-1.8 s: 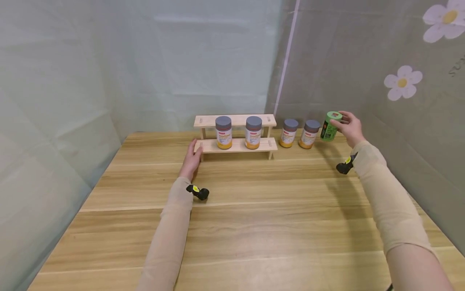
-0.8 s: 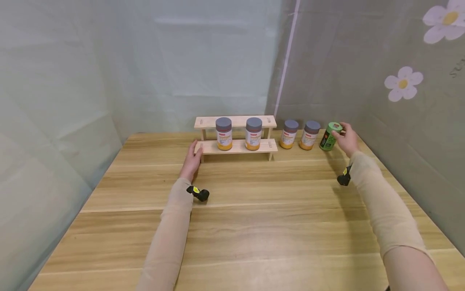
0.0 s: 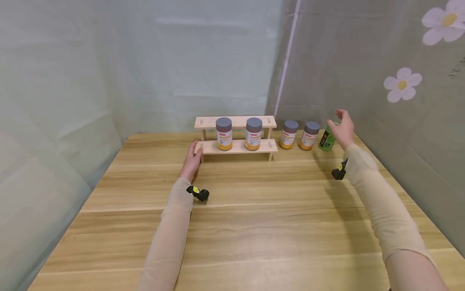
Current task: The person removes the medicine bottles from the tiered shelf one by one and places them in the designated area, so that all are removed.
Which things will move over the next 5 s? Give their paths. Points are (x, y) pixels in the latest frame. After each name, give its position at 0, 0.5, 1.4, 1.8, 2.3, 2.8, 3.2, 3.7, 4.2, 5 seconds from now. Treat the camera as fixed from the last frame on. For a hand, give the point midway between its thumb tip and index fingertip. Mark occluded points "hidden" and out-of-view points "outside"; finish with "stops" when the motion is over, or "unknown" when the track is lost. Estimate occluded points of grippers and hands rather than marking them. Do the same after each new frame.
white and orange medicine bottle with gray cap: (253, 134) (253, 134) (253, 134) (253, 134) (253, 134) (253, 134) (254, 134) (254, 136) (262, 138) (285, 136)
right hand: (326, 114) (311, 112) (289, 115) (271, 119) (257, 122) (249, 124) (248, 125) (249, 126) (258, 130) (283, 127)

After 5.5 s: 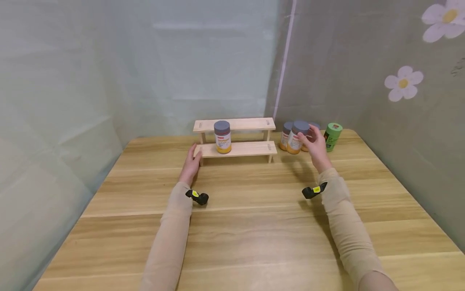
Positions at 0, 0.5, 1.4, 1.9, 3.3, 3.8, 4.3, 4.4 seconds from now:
white and orange medicine bottle with gray cap: (297, 137) (301, 141) (297, 148) stops
right hand: (295, 128) (298, 132) (293, 139) (292, 139) (273, 136) (261, 139) (251, 138) (250, 137)

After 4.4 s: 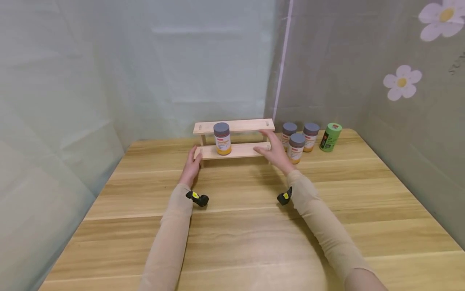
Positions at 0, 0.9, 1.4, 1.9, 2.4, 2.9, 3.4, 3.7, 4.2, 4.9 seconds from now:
white and orange medicine bottle with gray cap: (222, 139) (222, 139) (223, 139) (223, 139) (223, 141) (225, 142) (231, 142) (238, 143) (242, 149) (255, 144)
right hand: (249, 139) (229, 136) (219, 130) (214, 130) (214, 131) (217, 131) (224, 131) (231, 132) (236, 138) (249, 133)

